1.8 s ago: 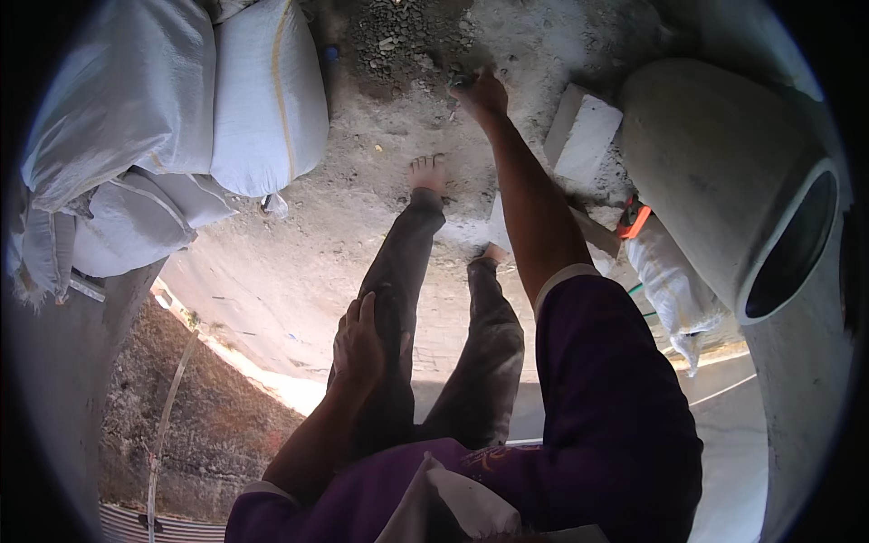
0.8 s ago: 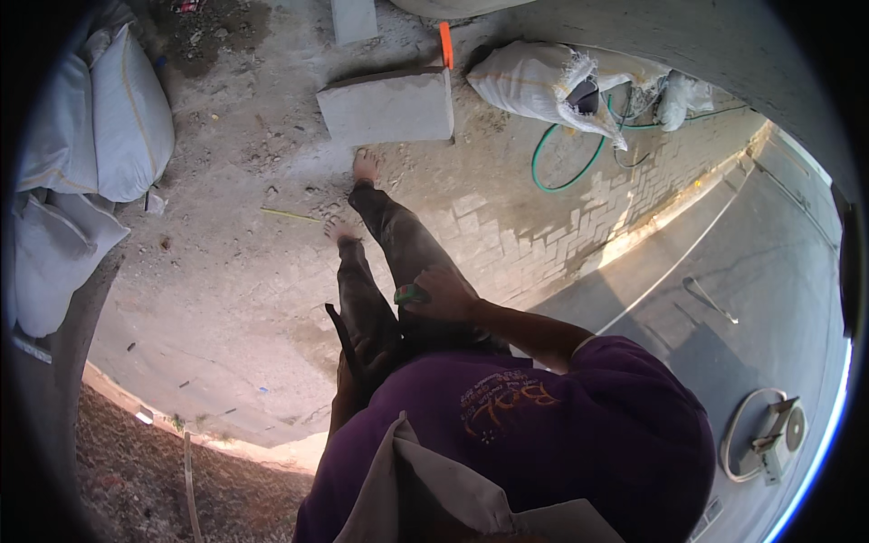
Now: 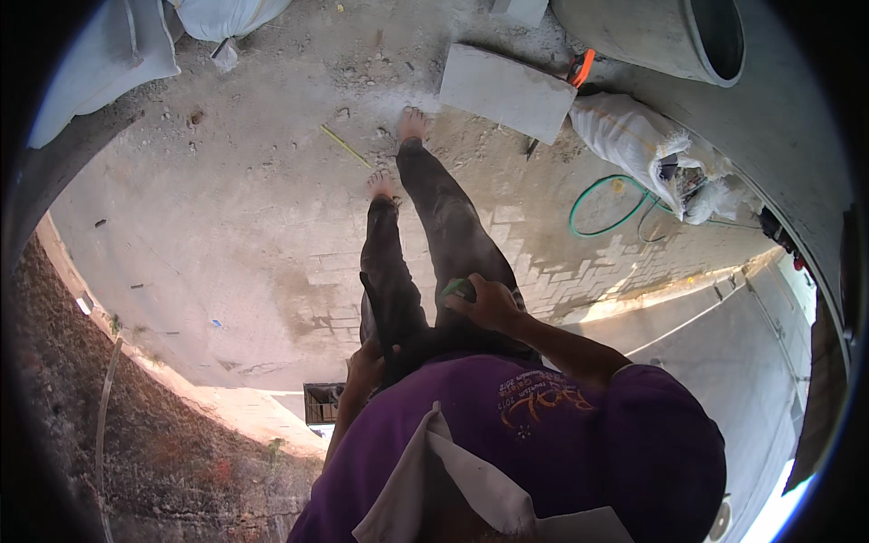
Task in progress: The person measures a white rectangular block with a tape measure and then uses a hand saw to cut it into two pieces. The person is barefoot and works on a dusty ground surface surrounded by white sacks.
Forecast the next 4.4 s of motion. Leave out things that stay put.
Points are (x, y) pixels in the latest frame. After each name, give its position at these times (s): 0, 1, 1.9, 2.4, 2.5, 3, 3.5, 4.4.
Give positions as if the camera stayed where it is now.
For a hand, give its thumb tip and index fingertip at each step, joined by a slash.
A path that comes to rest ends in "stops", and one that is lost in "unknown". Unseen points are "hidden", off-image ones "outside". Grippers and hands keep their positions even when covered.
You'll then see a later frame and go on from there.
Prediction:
green tape measure: (458, 291) (475, 323) (514, 198) (530, 195) (531, 201) (537, 228) (528, 220) (526, 224)
large white rectangular block: (506, 92) (506, 92) (510, 90) (515, 96) (509, 98) (463, 113) (433, 107) (421, 82)
left hand: (396, 345)/(389, 342) (377, 336)/(375, 343) (484, 101)/(488, 106) (492, 102)/(495, 91) (484, 104)/(486, 94) (441, 107)/(437, 98) (400, 126)/(393, 82) (467, 34)/(441, 15)
right hand: (450, 305)/(468, 289) (467, 326)/(478, 319) (508, 201)/(519, 188) (523, 204)/(532, 193) (523, 209)/(534, 198) (528, 234)/(542, 226) (520, 229)/(532, 219) (521, 234)/(533, 221)

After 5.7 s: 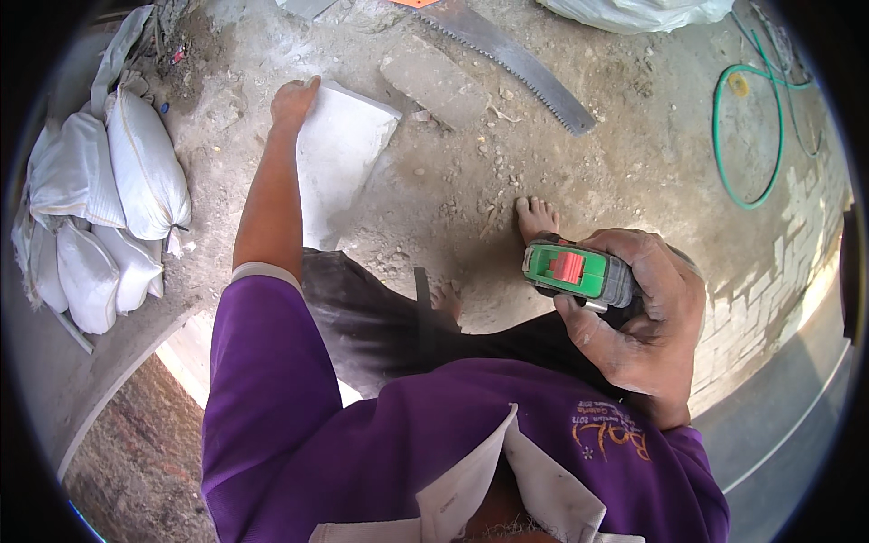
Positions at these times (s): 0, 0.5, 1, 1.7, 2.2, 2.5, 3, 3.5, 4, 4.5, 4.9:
green tape measure: (577, 274) (564, 259) (593, 232) (581, 234) (576, 220) (590, 211) (600, 201) (488, 140) (307, 122) (309, 155) (315, 166)
large white rectangular block: (342, 152) (333, 163) (333, 163) (333, 163) (333, 163) (333, 163) (336, 161) (352, 154) (327, 173) stops
grey paving brick: (434, 81) (434, 81) (415, 100) (499, 153) (296, 36) (207, 133) (207, 133) (207, 133) (207, 133) (207, 133) hidden
left hand: (318, 76)/(301, 82) (393, 41)/(365, 40) (485, 102)/(452, 79) (528, 187)/(516, 112) (272, 27)/(200, 12) (174, 122)/(141, 140) (272, 200)/(293, 216) (285, 202)/(299, 214) (298, 145)/(299, 125) (329, 169)/(317, 149) (327, 184)/(317, 150)
right hand: (581, 307)/(595, 250) (565, 289)/(580, 237) (583, 259)/(602, 208) (571, 260)/(593, 220) (572, 243)/(586, 204) (580, 233)/(599, 193) (590, 220)/(607, 184) (480, 141)/(477, 103) (301, 137)/(307, 106) (333, 195)/(330, 158) (321, 159)/(323, 143)

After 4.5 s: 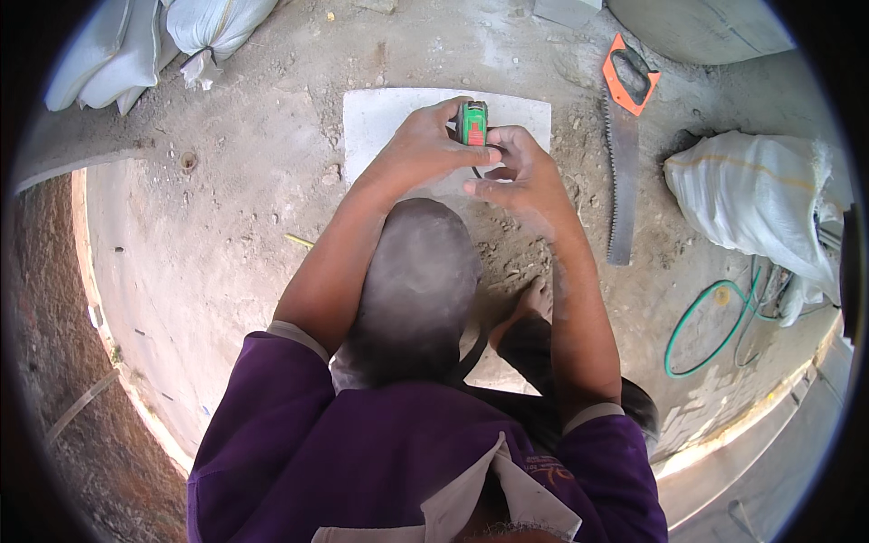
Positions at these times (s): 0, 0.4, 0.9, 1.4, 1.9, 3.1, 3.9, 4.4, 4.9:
green tape measure: (472, 125) (471, 140) (472, 157) (367, 153) (323, 131) (336, 99) stops
left hand: (495, 161)/(473, 123) (478, 169)/(479, 127) (480, 180)/(484, 149) (384, 164)/(380, 149) (339, 137)/(330, 133) (334, 101)/(333, 96) (333, 98)/(336, 94) (338, 95)/(339, 94) (328, 96)/(323, 94)
right hand: (470, 182)/(484, 145) (490, 143)/(491, 127) (487, 166)/(494, 163) (569, 124)/(569, 134) (542, 109)/(537, 102) (478, 98)/(481, 102) (472, 93)/(466, 90) stops

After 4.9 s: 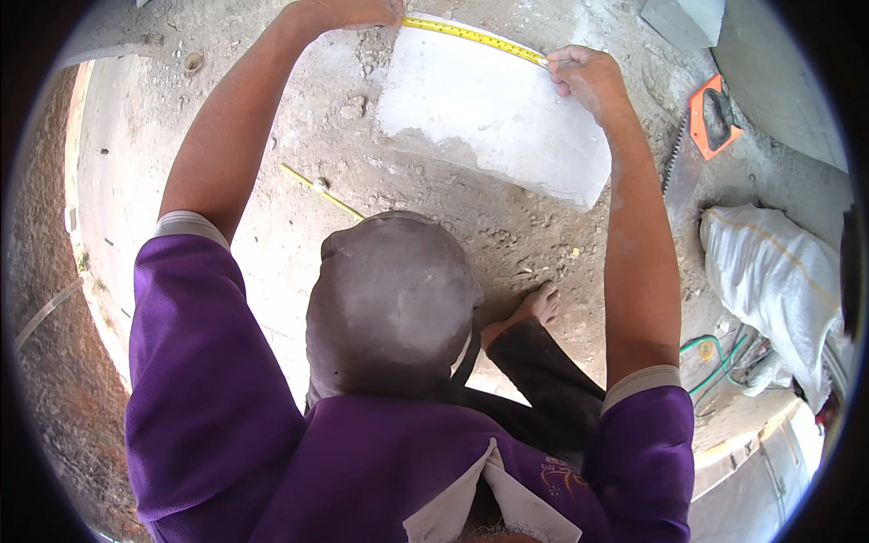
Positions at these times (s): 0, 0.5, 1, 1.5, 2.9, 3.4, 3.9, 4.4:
green tape measure: (395, 18) (399, 16) (387, 16) (389, 19) (363, 126) stops
left hand: (379, 16)/(374, 13) (403, 11)/(394, 15) (387, 21)/(380, 17) (389, 21)/(383, 19) (364, 125)/(360, 122) stops
right hand: (553, 67)/(547, 61) (559, 57)/(561, 61) (544, 62)/(544, 56) (544, 75)/(543, 68) (517, 165)/(513, 159) (518, 164)/(511, 160) (505, 169)/(502, 169) (503, 169)/(500, 164)

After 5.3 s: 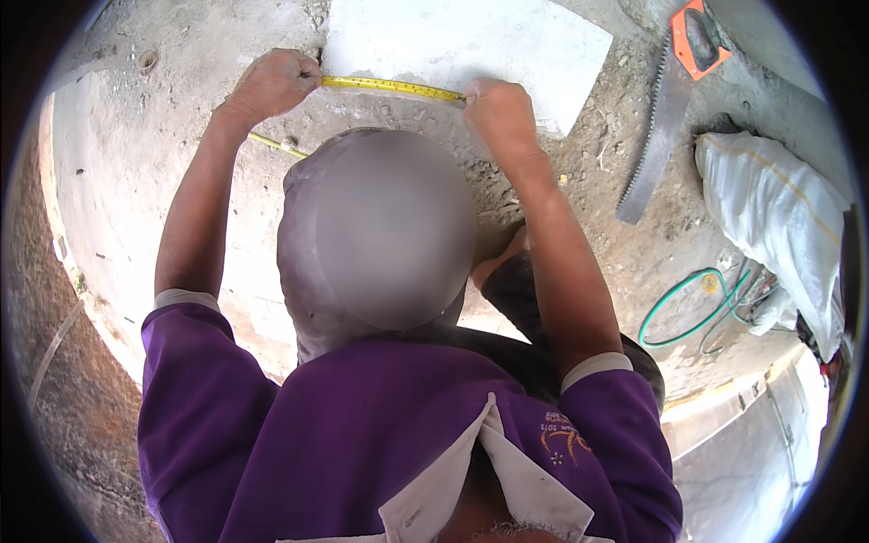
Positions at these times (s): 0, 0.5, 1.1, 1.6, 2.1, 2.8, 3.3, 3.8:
green tape measure: (311, 77) (313, 77) (316, 75) (314, 77) (306, 79) (229, 38) outside outside
left hand: (313, 78)/(310, 77) (312, 77)/(311, 76) (314, 77)/(313, 78) (314, 77)/(310, 77) (308, 78)/(306, 78) outside outside outside
right hand: (473, 94)/(471, 92) (470, 98)/(472, 99) (475, 94)/(472, 93) (464, 113)/(464, 114) (475, 104)/(474, 97) (620, 63)/(619, 50) (629, 86)/(631, 86) (557, 36)/(567, 57)

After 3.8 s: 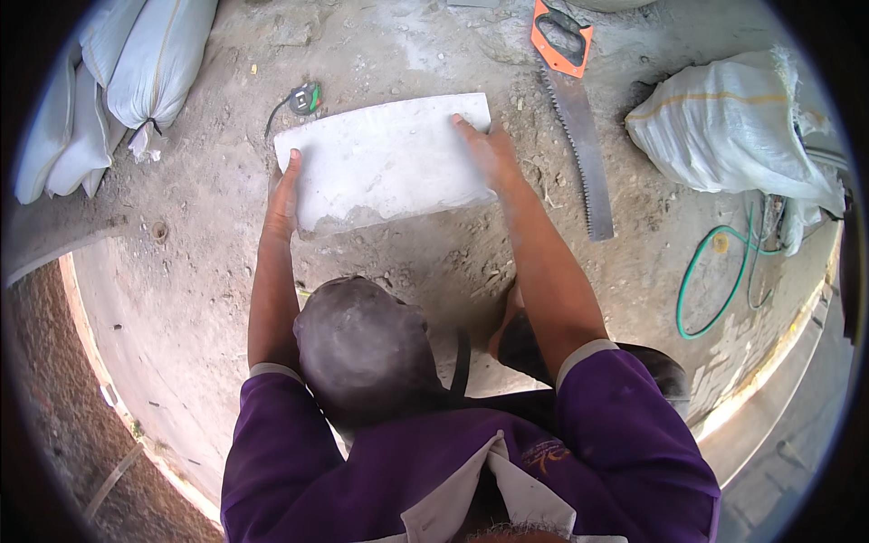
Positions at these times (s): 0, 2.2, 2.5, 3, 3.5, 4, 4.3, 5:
large white rectangular block: (387, 160) (404, 68) stops
hand saw with orange handle: (576, 115) (680, 138) (700, 261) (677, 301) (680, 260) (525, 116) (471, 108) (560, 128)
left hand: (300, 150)/(298, 151) (334, 64)/(284, 66) (336, 19)/(319, 7) (343, 11)/(333, 9) (368, 17)/(350, 16) (391, 16)/(375, 13) (394, 8)/(376, 12) (264, 83)/(249, 83)
right hand: (456, 121)/(481, 131) (742, 76)/(734, 54) (789, 315)/(800, 274) (733, 387)/(735, 368) (718, 403)/(717, 405) (578, 256)/(571, 233) (509, 198)/(510, 189) (568, 201)/(575, 205)

